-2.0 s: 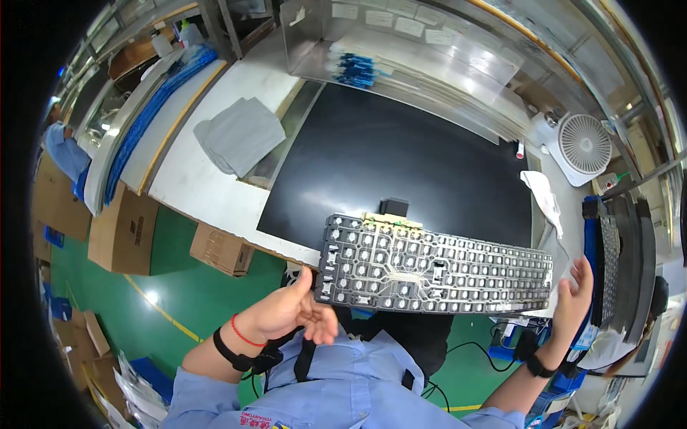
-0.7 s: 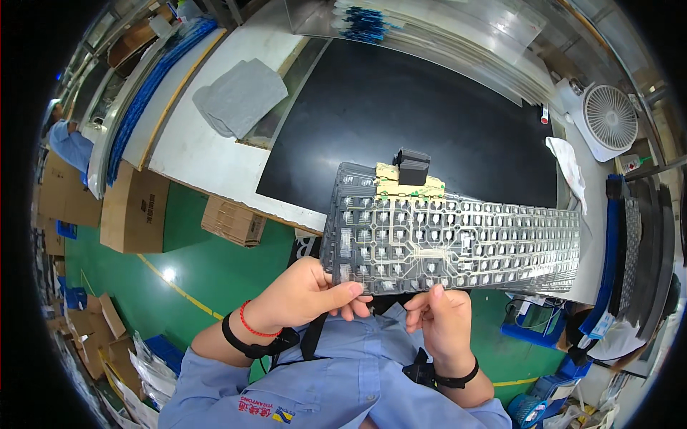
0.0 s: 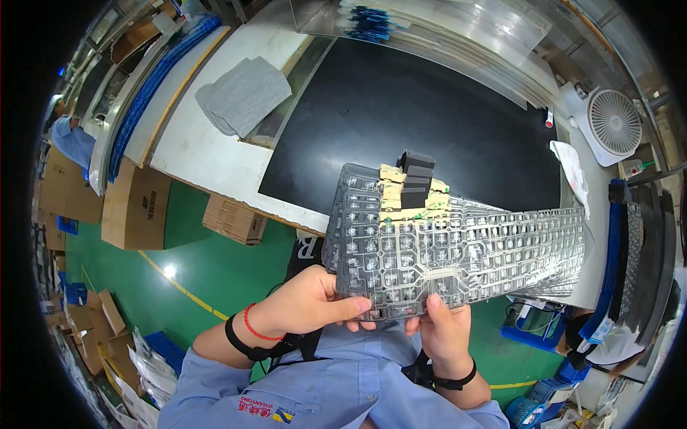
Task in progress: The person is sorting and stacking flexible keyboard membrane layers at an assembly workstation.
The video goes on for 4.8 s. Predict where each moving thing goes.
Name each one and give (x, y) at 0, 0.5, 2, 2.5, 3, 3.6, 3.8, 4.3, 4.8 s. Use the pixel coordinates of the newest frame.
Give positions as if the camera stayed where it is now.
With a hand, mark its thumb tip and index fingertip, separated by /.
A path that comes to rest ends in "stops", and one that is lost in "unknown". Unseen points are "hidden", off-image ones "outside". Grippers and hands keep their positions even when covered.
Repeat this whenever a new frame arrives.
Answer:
stack of keyboard membrane sheets: (451, 253) (452, 261) (454, 268) (452, 267) (449, 263) (461, 253) (461, 256) (453, 265) (458, 270)
left hand: (366, 302)/(378, 309) (357, 300)/(366, 315) (357, 299)/(371, 307) (352, 284)/(365, 301) (342, 278)/(346, 302) (334, 280)/(331, 300) (339, 284)/(338, 300) (334, 256)/(355, 294) (334, 253)/(358, 288)
right hand: (432, 294)/(416, 289) (447, 302)/(432, 277) (444, 306)/(450, 268) (443, 305)/(449, 267) (435, 302)/(436, 277) (431, 297)/(429, 274) (433, 306)/(435, 276) (443, 308)/(448, 273) unknown

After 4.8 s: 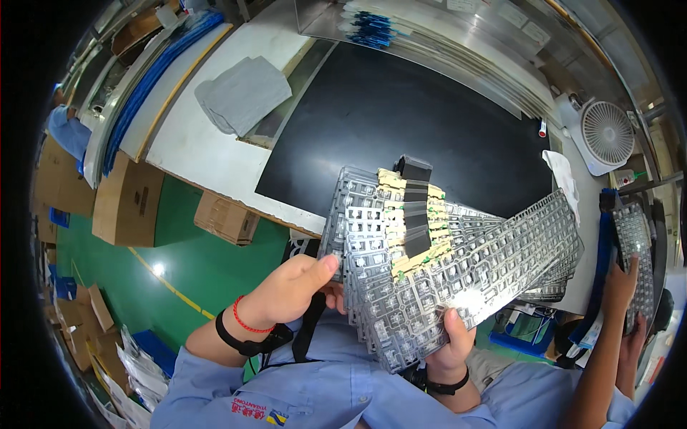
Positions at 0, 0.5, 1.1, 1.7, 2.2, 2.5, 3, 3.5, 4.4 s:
stack of keyboard membrane sheets: (453, 273) (449, 270) (450, 268) (457, 281) (456, 283) (454, 279) (450, 274) (450, 273) (462, 259)
left hand: (332, 254)/(354, 290) (333, 263)/(350, 295) (338, 268)/(348, 291) (345, 282)/(349, 294) (349, 289)/(351, 294) (350, 293)/(355, 293) (344, 289)/(354, 294) (343, 283)/(358, 296) (322, 265)/(333, 271)

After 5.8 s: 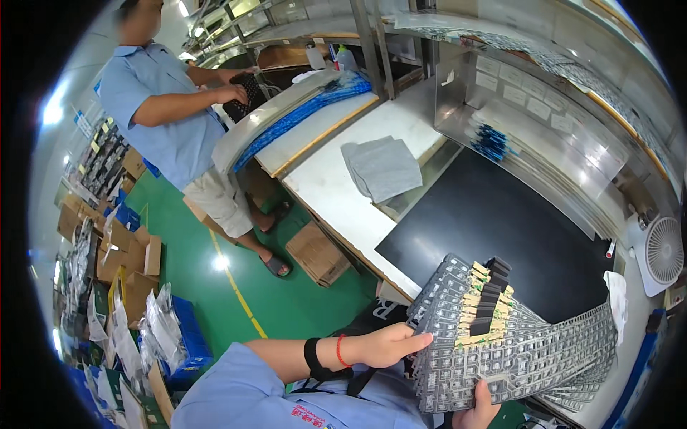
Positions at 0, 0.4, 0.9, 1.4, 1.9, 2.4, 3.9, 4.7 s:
stack of keyboard membrane sheets: (505, 349) (504, 343) (504, 335) (502, 343) (496, 350) (498, 351) (500, 357) (495, 360)
left hand: (429, 337)/(423, 361) (434, 331)/(417, 363) (433, 348)/(445, 349) (425, 362)/(443, 362) (422, 378)/(446, 366) (420, 375)/(443, 366) (431, 336)/(446, 326) (400, 323)/(395, 335)
right hand: (478, 383)/(474, 373) (484, 377)/(478, 367) (463, 368)/(468, 352) (475, 377)/(467, 365) (483, 390)/(479, 365) (479, 393)/(491, 365) (458, 416)/(477, 378) (465, 408)/(484, 373)

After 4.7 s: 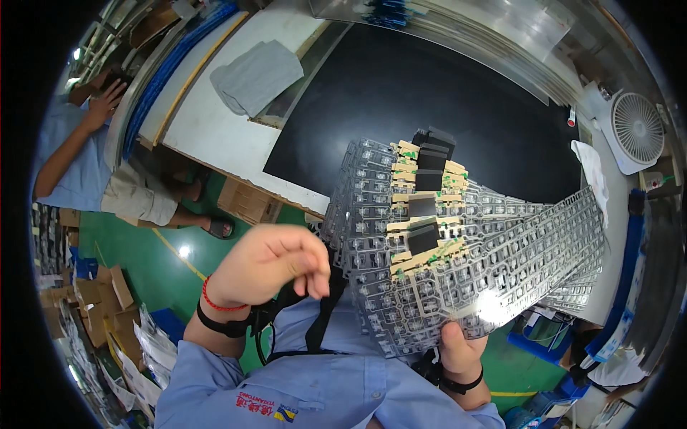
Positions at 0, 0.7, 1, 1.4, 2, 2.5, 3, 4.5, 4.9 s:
stack of keyboard membrane sheets: (464, 266) (470, 259) (469, 258) (470, 256) (471, 259) (469, 253) (471, 256) (470, 248) (475, 242)
left hand: (317, 256)/(317, 272) (357, 328)/(372, 326) (391, 323)/(410, 293) (390, 342)/(411, 332) (367, 300)/(384, 307) (385, 328)/(405, 323) (385, 324)/(408, 295) (383, 316)/(397, 326) (388, 309)/(396, 318)
right hand: (444, 336)/(455, 283) (441, 328)/(447, 294) (442, 328)/(440, 309) (445, 322)/(434, 310) (453, 319)/(436, 308) (446, 317)/(435, 307) (453, 322)/(439, 308) (454, 309)/(439, 309) (454, 295)/(441, 321)

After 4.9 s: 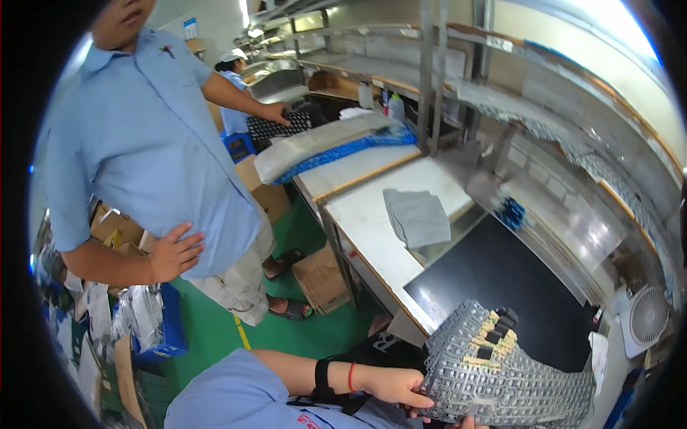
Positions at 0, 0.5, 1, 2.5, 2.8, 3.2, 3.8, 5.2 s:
left hand: (430, 405)/(429, 414) (429, 401)/(423, 410) (427, 403)/(429, 412) (426, 376)/(429, 386) (428, 387)/(434, 388) (428, 387)/(435, 389) (429, 372)/(425, 387) (424, 382)/(418, 390)
right hand: (473, 413)/(455, 428) (463, 413)/outside (457, 420)/outside (467, 412)/(468, 396) (470, 412)/(479, 396) (477, 417)/(488, 399) (476, 414)/(485, 397) (484, 425)/(497, 412)

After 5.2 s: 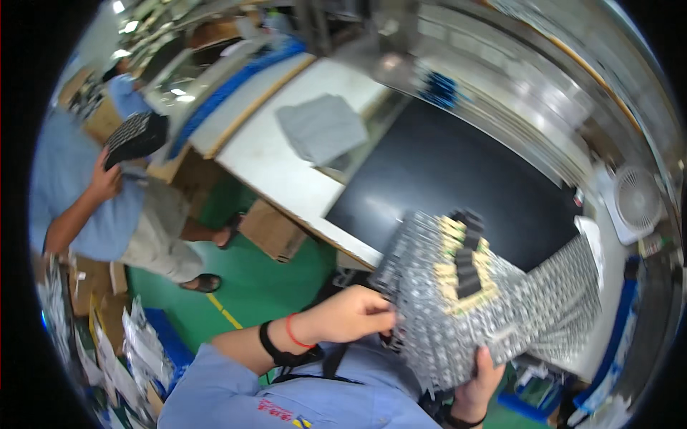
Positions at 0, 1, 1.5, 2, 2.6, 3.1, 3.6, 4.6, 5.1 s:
left hand: (393, 320)/(391, 330) (395, 288)/(401, 324) (396, 284)/(400, 319) (381, 283)/(394, 313) (64, 235)/(85, 287) (374, 276)/(400, 317) (383, 297)/(387, 327) (387, 314)/(388, 329) (387, 327)/(391, 334)
right hand: (482, 351)/(492, 327) (471, 338)/(473, 319) (471, 339)/(476, 318) (460, 346)/(468, 317) (455, 357)/(456, 319) (457, 349)/(466, 320) (458, 350)/(468, 322) (461, 354)/(470, 327) (472, 366)/(480, 333)

